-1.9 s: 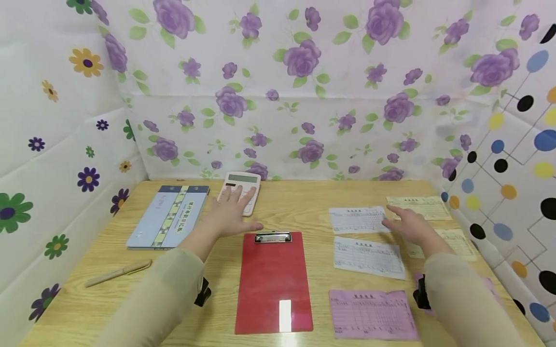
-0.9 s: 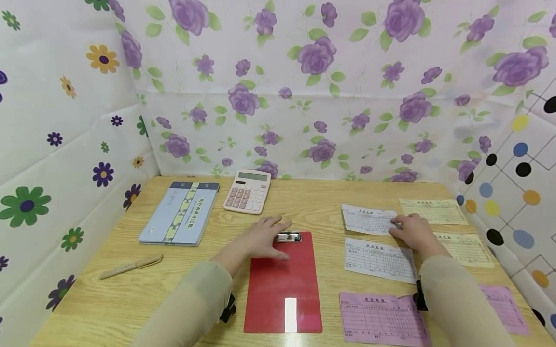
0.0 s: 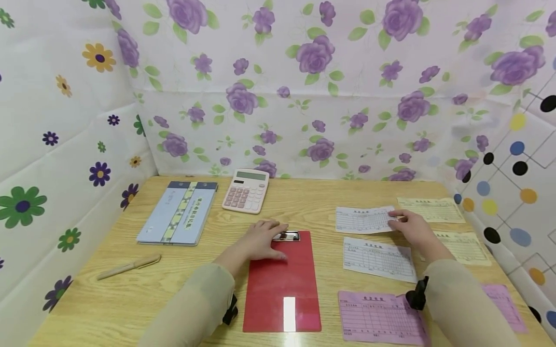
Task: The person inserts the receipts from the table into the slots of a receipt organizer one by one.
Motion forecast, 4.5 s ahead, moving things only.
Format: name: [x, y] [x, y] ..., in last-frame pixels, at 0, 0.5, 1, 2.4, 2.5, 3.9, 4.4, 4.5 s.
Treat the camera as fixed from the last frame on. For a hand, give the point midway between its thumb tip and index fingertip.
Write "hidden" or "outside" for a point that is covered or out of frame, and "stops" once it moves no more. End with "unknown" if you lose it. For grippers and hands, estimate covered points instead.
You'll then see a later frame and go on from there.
white receipt: [366, 220] [365, 216] [345, 227] [277, 260] [278, 259] [274, 254] stops
left hand: [285, 239] [284, 235] [277, 235] stops
right hand: [381, 217] [384, 210] [365, 218] [296, 246] [295, 246] [288, 245] [287, 238] [291, 237]

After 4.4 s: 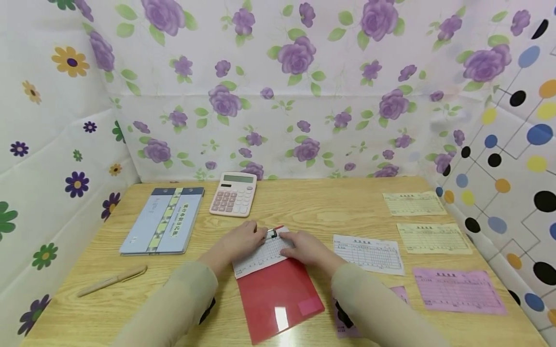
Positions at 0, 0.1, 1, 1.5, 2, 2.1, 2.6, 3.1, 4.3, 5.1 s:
white receipt: [368, 254] [368, 254] [368, 254] [367, 254] [367, 253] [361, 253] [352, 242] [313, 246] [265, 263] [263, 253]
right hand: [277, 240] [281, 239] [373, 250] [379, 256] [378, 252] [377, 250] [368, 230] [332, 229] [279, 247] [277, 240]

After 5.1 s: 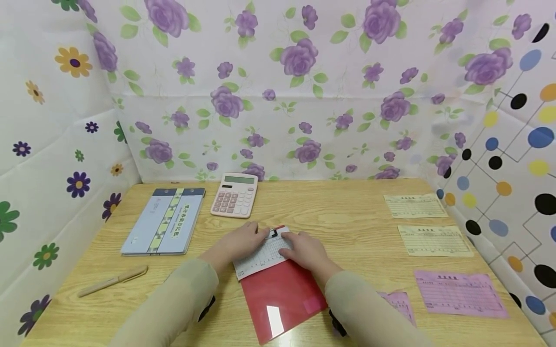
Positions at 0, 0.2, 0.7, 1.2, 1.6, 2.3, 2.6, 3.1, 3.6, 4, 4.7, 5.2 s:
pink receipt: [399, 305] [399, 305] [399, 305] [399, 305] [374, 309] [364, 272] [364, 271] [360, 262] [360, 261] [361, 258] [361, 256] [337, 241]
right hand: [278, 242] [279, 239] [313, 244] [350, 269] [362, 277] [361, 250] [374, 267] [374, 262] [373, 260] [373, 260] [375, 246] [354, 227]

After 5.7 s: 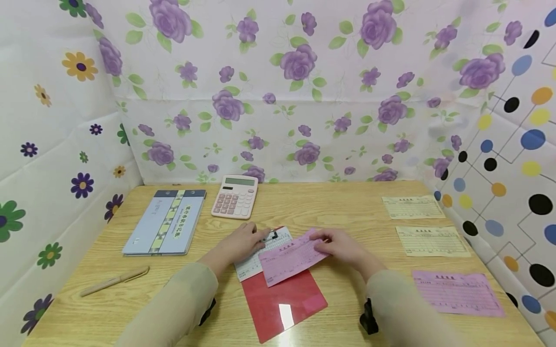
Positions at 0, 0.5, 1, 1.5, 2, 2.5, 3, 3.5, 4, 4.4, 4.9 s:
pink receipt: [293, 258] [271, 263] [266, 263] [264, 259] stops
pink receipt: [457, 293] [457, 293] [457, 293] [457, 293] [457, 293] [457, 293] [457, 293] [457, 293] [454, 292] [428, 286] [388, 272]
right hand: [308, 241] [286, 245] [278, 247] [276, 244] [276, 241] [304, 241] [358, 243] [407, 265] [411, 268] [388, 263] [352, 252]

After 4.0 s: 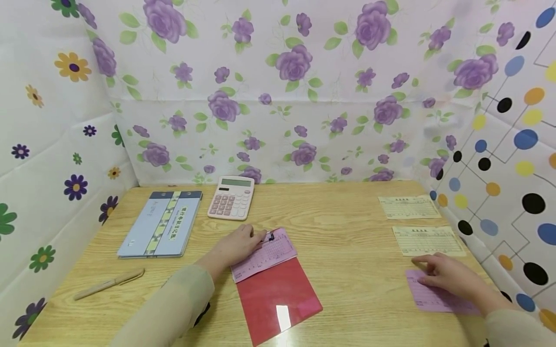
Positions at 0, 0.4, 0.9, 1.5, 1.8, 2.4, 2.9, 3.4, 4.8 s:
pink receipt: [448, 292] [422, 286] [382, 272] [375, 268] [375, 268] [374, 268] [372, 268] [369, 265] [288, 261]
right hand: [407, 268] [384, 263] [348, 252] [365, 252] [379, 259] [386, 264] [384, 263] [384, 256] [304, 241]

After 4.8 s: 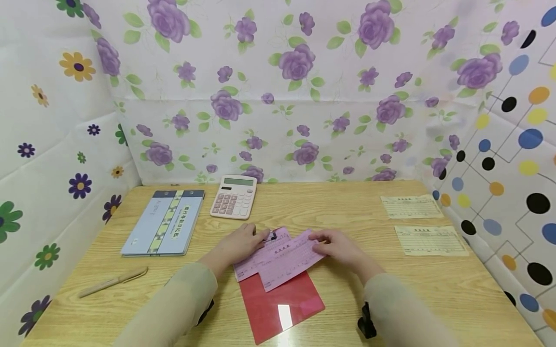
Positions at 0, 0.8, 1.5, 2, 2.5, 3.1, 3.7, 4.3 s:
pink receipt: [290, 260] [266, 266] [265, 258] stops
yellow receipt: [431, 241] [431, 241] [431, 241] [431, 241] [431, 241] [431, 241] [431, 240] [401, 242]
right hand: [306, 240] [280, 245] [283, 243] [279, 239] [294, 237] [360, 232] [403, 241] [375, 244]

